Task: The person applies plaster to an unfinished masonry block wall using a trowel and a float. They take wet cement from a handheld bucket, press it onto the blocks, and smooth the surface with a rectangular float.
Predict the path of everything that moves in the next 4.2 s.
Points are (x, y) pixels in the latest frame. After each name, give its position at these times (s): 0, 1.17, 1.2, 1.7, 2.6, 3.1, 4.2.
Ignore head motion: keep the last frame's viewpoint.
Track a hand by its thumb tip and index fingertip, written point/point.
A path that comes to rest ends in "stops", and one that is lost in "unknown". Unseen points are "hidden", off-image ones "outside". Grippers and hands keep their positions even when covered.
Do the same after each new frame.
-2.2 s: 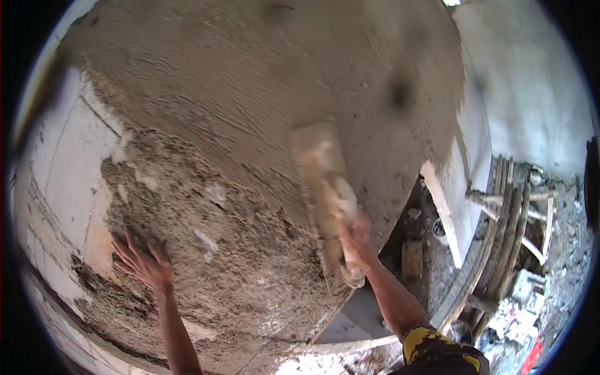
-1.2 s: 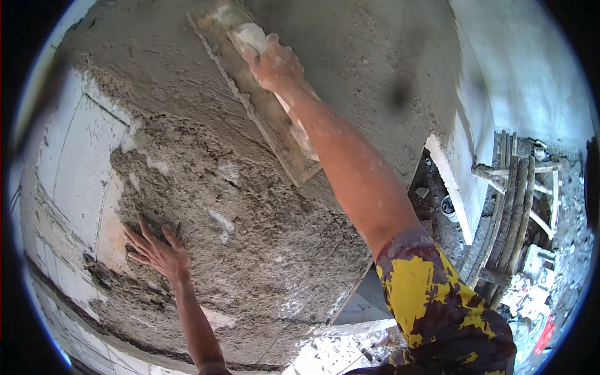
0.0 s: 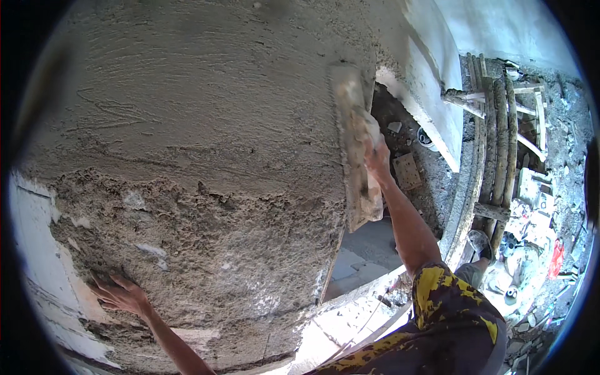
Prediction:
long rectangular plastering float: (357, 148) (41, 106) (39, 112) (52, 98) (90, 36) (185, 52) (305, 98)
left hand: (111, 274)/(92, 275) (119, 276)/(104, 277) (120, 276)/(104, 277) (122, 271)/(105, 273) (118, 271)/(101, 270) (114, 275)/(94, 276) (116, 279)/(98, 280)

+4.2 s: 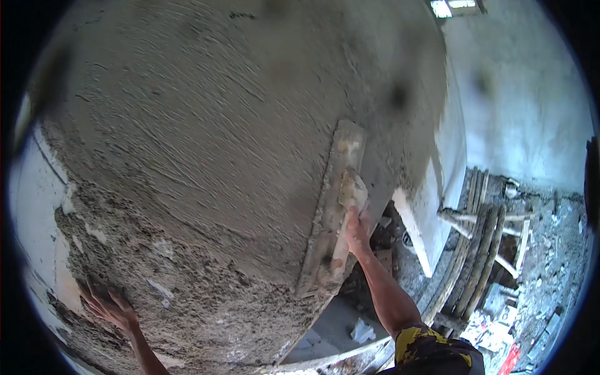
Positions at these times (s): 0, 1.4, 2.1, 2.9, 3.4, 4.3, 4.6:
long rectangular plastering float: (335, 208) (152, 13) (133, 30) (112, 52) (83, 60) (113, 34) (139, 51)
right hand: (351, 203)/(356, 192) outside outside (97, 13)/(108, 10) (61, 41)/(76, 23) (97, 4)/(110, 5) (124, 16)/(140, 6)

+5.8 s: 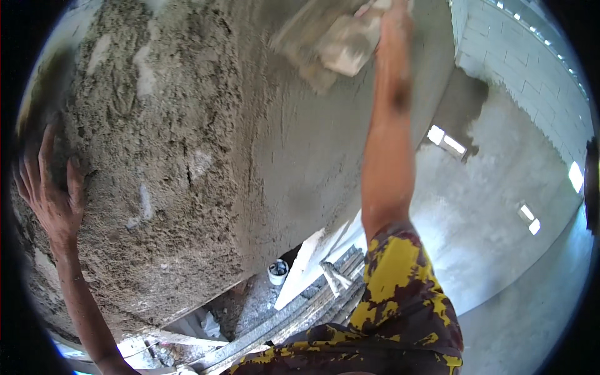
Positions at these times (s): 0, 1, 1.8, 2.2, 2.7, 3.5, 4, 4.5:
long rectangular plastering float: (337, 33) outside outside outside outside (320, 155) (310, 109) (287, 151)
left hand: (69, 157)/(54, 120) (68, 159)/(52, 120) (70, 157)/(53, 123) (80, 151)/(64, 118) (70, 157)/(59, 118) (57, 158)/(41, 124) (70, 158)/(53, 112) (69, 165)/(46, 112)
right hand: outside/(400, 1) outside unknown

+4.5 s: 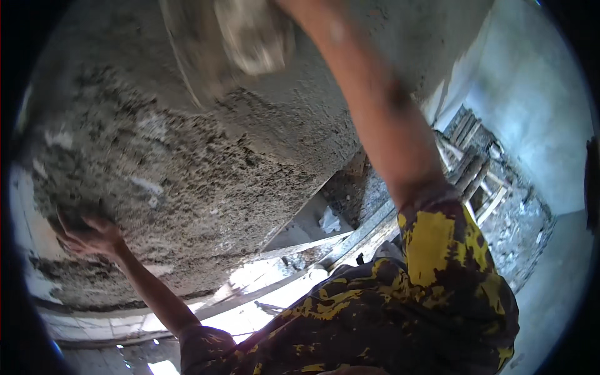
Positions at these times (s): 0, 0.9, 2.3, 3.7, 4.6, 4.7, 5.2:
long rectangular plastering float: (230, 33) (358, 101) (377, 115) outside (356, 77) (324, 55) (364, 142)
left hand: (84, 214)/(59, 205) (80, 211)/(56, 213) (66, 205)/(47, 210) unknown

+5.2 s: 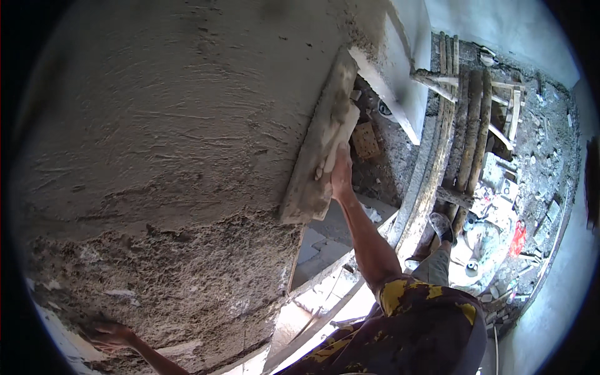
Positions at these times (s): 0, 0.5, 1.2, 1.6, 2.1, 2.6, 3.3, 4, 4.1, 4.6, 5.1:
long rectangular plastering float: (322, 139) (72, 201) (235, 191) (282, 180) (141, 227) (201, 169) (129, 195) (273, 122) (290, 131) hidden (284, 80)
left hand: (94, 324)/(81, 327) (96, 321)/(80, 321) (90, 314)/(74, 316) (87, 319)/(76, 323) (88, 318)/(74, 320) (92, 318)/(75, 318) (99, 325)/(84, 328) (95, 317)/(80, 322) (92, 318)/(79, 323) (95, 312)/(80, 313) (97, 322)/(82, 327)
right hand: (340, 146)/(330, 140) (62, 244)/(75, 194) (240, 199)/(230, 196) (294, 200)/(292, 189) (139, 268)/(123, 219) (267, 203)/(263, 169) (180, 230)/(167, 180) (283, 132)/(291, 116) (307, 134)/(304, 130) unknown

